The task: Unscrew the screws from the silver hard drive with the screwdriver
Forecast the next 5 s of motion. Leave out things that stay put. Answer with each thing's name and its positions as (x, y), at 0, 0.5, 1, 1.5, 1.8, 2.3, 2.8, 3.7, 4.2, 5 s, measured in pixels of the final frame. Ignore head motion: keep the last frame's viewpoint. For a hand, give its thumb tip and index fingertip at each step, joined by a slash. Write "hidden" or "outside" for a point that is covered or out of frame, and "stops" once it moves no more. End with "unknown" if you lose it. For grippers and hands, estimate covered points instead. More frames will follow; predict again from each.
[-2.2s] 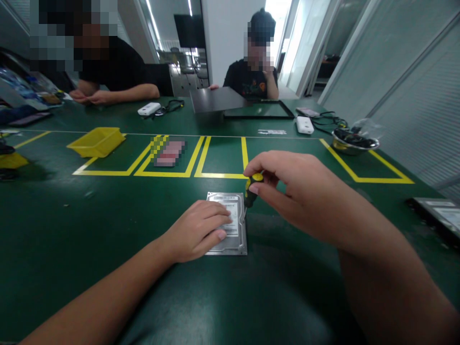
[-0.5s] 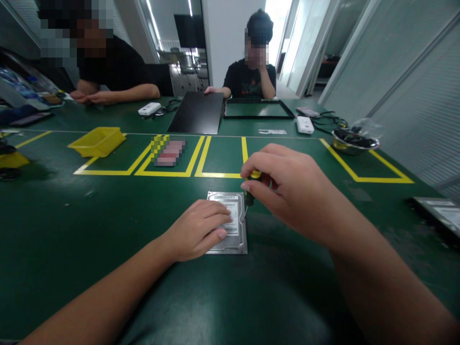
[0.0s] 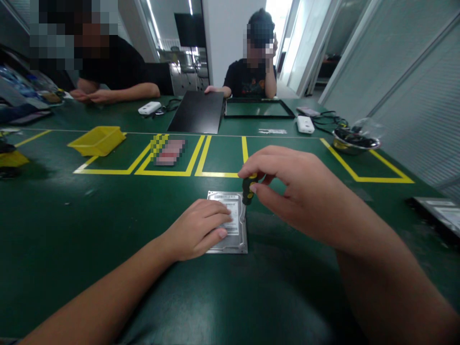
right hand: (259, 184)/(242, 182) (260, 187)/(242, 184) (251, 183)/(244, 182) (253, 183)/(247, 176) (252, 182)/(246, 177) (248, 180)/(249, 178) (249, 181)/(248, 177) (250, 184)/(247, 180) (251, 187)/(247, 181) (246, 189)/(240, 183)

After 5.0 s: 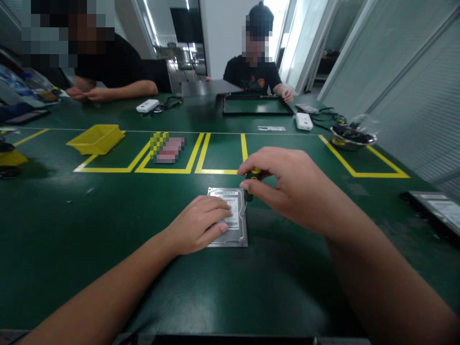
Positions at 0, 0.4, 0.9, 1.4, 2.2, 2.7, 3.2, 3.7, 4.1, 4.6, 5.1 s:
right hand: (246, 182)/(240, 177) (243, 187)/(237, 172) (247, 186)/(242, 173) (250, 181)/(238, 170) (246, 178)/(241, 177) (245, 177)/(238, 175) (256, 177)/(233, 171) (252, 179)/(239, 176) (248, 180)/(243, 175) (250, 179)/(240, 174) (255, 180)/(239, 175)

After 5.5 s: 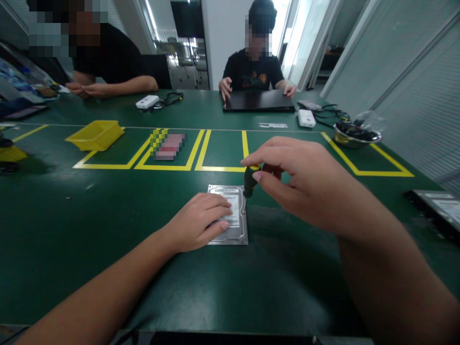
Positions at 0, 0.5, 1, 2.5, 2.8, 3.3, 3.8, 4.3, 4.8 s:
black and yellow screwdriver: (249, 185) (249, 186) (251, 186) (258, 183) (260, 184) (266, 181) (275, 198) (277, 182) (283, 179)
left hand: (227, 224)/(234, 216) (227, 224)/(234, 216) (227, 224)/(234, 216) (219, 211)/(233, 209) (220, 213)/(233, 210) (226, 218)/(234, 212) (232, 217)/(236, 215) (243, 213)/(245, 212) (247, 209)/(246, 213)
right hand: (260, 172)/(246, 172) (245, 179)/(244, 172) (255, 176)/(244, 169) (256, 181)/(250, 173) (256, 184)/(255, 177) (260, 173)/(260, 168) (267, 189)/(277, 188) (269, 178)/(275, 166) (276, 172)/(281, 163)

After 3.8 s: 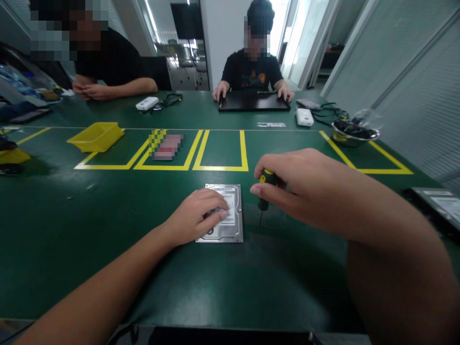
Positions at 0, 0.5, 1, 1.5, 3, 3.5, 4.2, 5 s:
black and yellow screwdriver: (264, 195) (266, 178) (271, 176) (271, 176) (250, 180) (247, 180) (237, 176) (253, 184)
left hand: (225, 215)/(231, 212) (237, 210)/(239, 210) (241, 206)/(240, 211) (244, 208)/(240, 207) (230, 215)/(236, 213) (231, 216)/(240, 213) (227, 213)/(238, 213) (224, 217)/(238, 214)
right hand: (256, 186)/(267, 185) (257, 174)/(264, 164) (264, 169)/(270, 161) (264, 167)/(270, 161) (244, 173)/(248, 165) (242, 175)/(246, 166) (231, 179)/(229, 165) (252, 182)/(244, 172)

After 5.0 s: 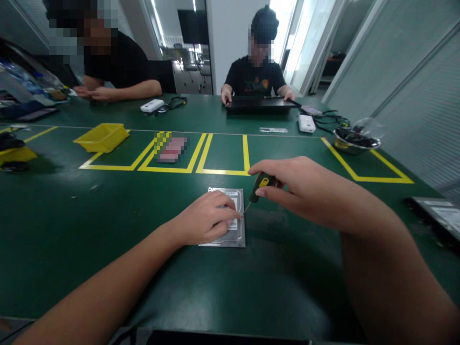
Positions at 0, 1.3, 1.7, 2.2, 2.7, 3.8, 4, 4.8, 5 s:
black and yellow screwdriver: (259, 191) (247, 178) (247, 177) (255, 179) (259, 204) (244, 182) stops
right hand: (258, 189)/(250, 179) (244, 170)/(236, 160) (245, 168)/(236, 160) (247, 177)/(246, 175) (249, 211)/(249, 207) (240, 177)/(233, 172) (240, 181)/(234, 171) (254, 179)/(238, 177) (255, 175)/(236, 177)

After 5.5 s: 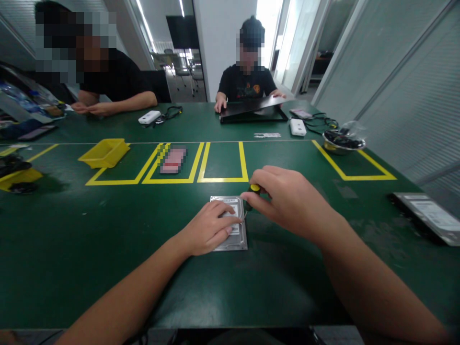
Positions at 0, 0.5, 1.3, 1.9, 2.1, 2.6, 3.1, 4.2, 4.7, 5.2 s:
right hand: (246, 194)/(252, 192) (229, 197)/(251, 196) (257, 194)/(237, 195) (238, 196)/(247, 193) (238, 193)/(248, 191) (250, 192)/(243, 193) (257, 194)/(239, 193) (255, 192)/(238, 190) (249, 194)/(242, 196) (261, 197)/(239, 193)

